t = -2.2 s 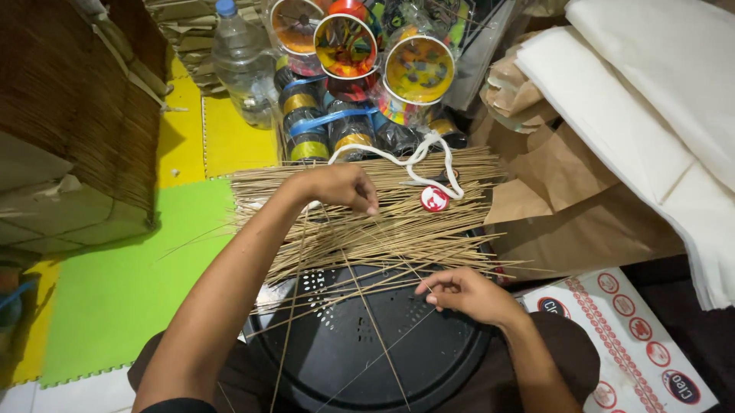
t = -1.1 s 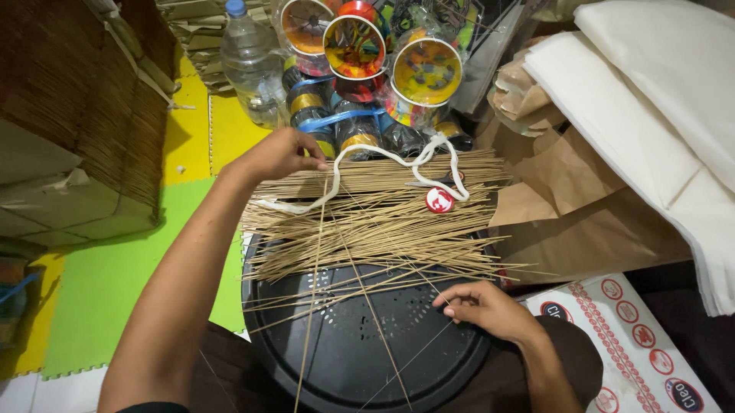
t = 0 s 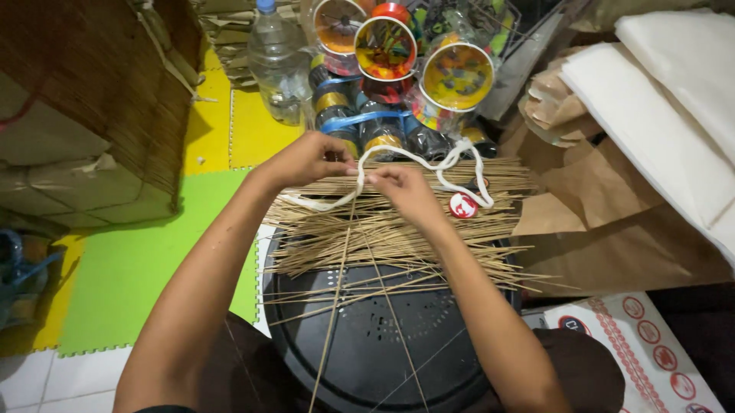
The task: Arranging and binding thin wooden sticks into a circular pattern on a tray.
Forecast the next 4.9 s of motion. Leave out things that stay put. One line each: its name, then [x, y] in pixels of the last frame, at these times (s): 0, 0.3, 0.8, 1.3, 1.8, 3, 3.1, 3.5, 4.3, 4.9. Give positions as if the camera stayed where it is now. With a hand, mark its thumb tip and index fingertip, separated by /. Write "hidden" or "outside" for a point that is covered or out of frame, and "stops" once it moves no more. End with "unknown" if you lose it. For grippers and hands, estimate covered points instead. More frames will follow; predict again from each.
thin white thread: [455, 314] [467, 307] [465, 307] [462, 307] [462, 309] [464, 310] [464, 307] [465, 309] [467, 312] [459, 329]
left hand: [354, 175]/[353, 170] [314, 167]/[313, 163] [289, 172]/[290, 171] [306, 182]/[307, 181] [310, 155]/[313, 137] [375, 212]/[386, 202] [367, 204]/[372, 207] [351, 196]/[341, 185] [363, 218]/[350, 220] [362, 213]/[360, 206]
right hand: [368, 183]/[363, 173] [403, 173]/[397, 171] [433, 179]/[444, 157] [377, 183]/[366, 180] [384, 179]/[377, 182] [376, 203]/[369, 205] [380, 204]/[375, 207] [381, 195]/[378, 191] [393, 182]/[389, 180] [404, 185]/[400, 182]

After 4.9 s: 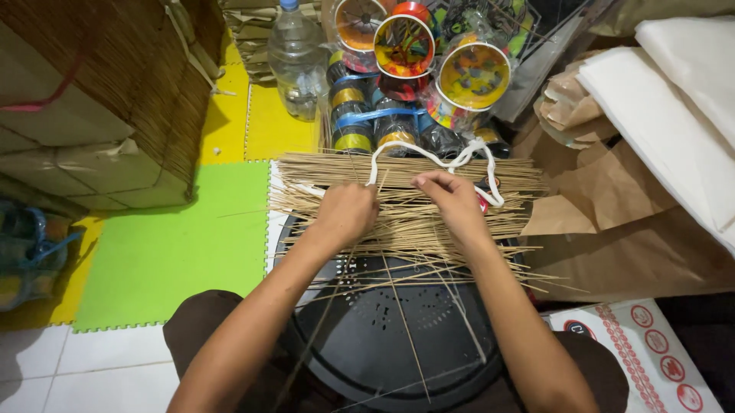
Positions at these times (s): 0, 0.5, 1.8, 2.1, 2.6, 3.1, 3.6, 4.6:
thin white thread: [464, 321] [429, 323] [403, 327] [403, 329] [401, 330] [399, 330] [398, 331] [399, 325]
left hand: [372, 206]/[370, 200] [386, 226]/[379, 223] [397, 268]/[396, 259] [400, 264]/[403, 258] [396, 268]/[396, 262] [397, 274]/[398, 267] [398, 271]/[397, 268] [403, 272]/[405, 265]
right hand: [414, 179]/[410, 175] [414, 213]/[411, 209] [411, 247]/[410, 242] [413, 251]/[413, 245] [414, 255]/[415, 249] [410, 255]/[411, 248] stops

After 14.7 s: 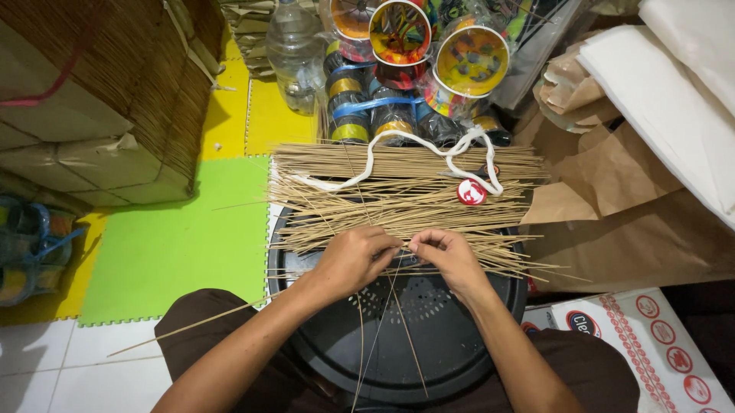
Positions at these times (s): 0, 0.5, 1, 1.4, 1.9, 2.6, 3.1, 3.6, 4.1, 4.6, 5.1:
left hand: [395, 251]/[400, 249] [395, 251]/[401, 248] [396, 251]/[403, 247] [396, 254]/[404, 251] [396, 259]/[402, 257] [396, 263]/[400, 262] [394, 256]/[401, 253] [392, 253]/[401, 244] [392, 252]/[399, 247] [392, 251]/[398, 247] [384, 242]/[392, 237]
right hand: [410, 246]/[409, 242] [408, 247]/[407, 242] [408, 246]/[407, 241] [408, 246]/[406, 245] [409, 248]/[407, 246] [407, 248]/[404, 245] [411, 246]/[411, 241] [407, 247]/[408, 245] [410, 247]/[410, 247] [401, 263]/[404, 216] [397, 264]/[396, 256]

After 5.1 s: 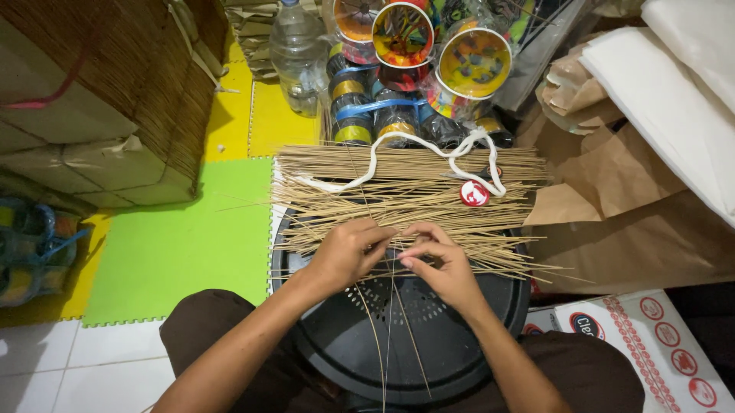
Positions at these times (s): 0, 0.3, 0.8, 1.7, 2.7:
right hand: [400, 264]/[399, 256] [406, 259]/[405, 252] [418, 238]/[418, 226] [408, 246]/[404, 224] [406, 247]/[401, 233]

